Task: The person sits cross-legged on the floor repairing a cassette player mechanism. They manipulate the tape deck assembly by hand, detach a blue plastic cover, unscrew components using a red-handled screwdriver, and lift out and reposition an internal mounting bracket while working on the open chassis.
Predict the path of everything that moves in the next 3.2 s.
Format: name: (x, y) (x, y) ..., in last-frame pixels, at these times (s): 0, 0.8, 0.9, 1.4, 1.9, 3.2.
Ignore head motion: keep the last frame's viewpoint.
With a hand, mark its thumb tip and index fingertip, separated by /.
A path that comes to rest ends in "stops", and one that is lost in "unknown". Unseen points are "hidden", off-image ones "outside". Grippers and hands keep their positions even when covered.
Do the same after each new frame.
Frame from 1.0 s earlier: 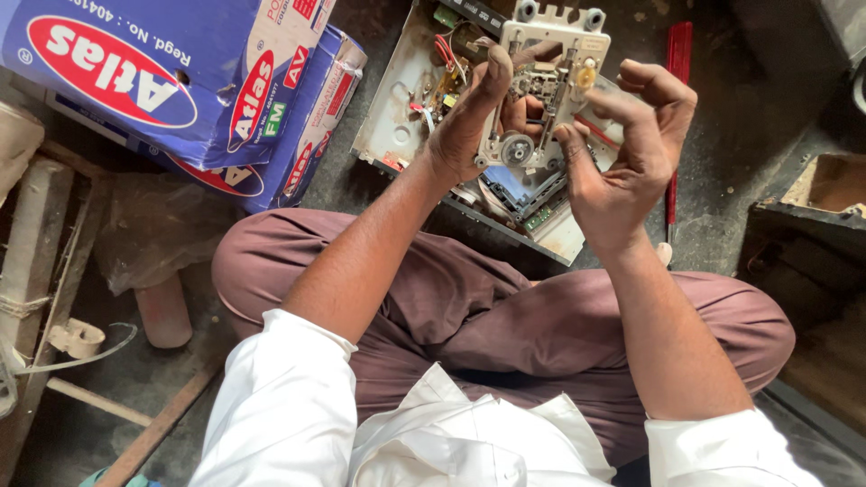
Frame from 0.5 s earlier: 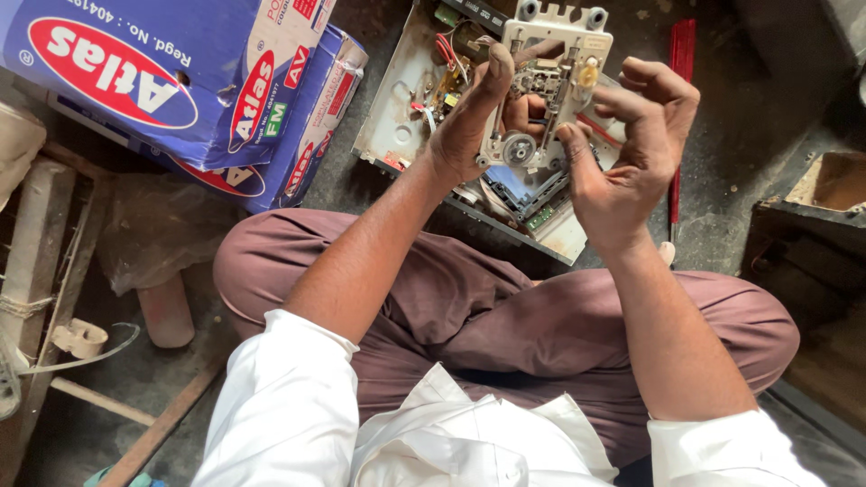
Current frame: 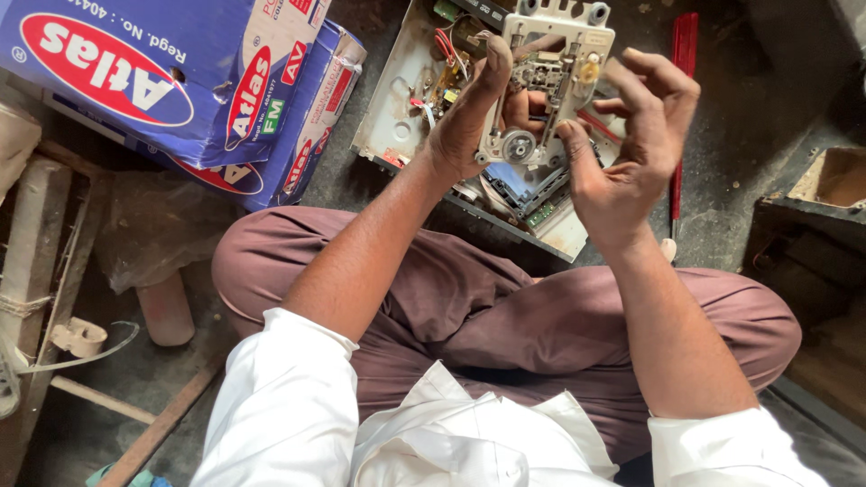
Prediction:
white plastic disc drive mechanism: (544, 82) (542, 81) (543, 81) (544, 82) (622, 256) (542, 103)
left hand: (486, 51)/(555, 37) (483, 47)/(555, 29) (482, 48)/(553, 29) (483, 48)/(556, 32) (560, 312)/(619, 213) (504, 46)/(501, 3)
right hand: (562, 121)/(597, 75) (559, 120)/(591, 82) (562, 125)/(604, 73) (564, 121)/(606, 87) (741, 78)/(779, 43) (569, 125)/(574, 113)

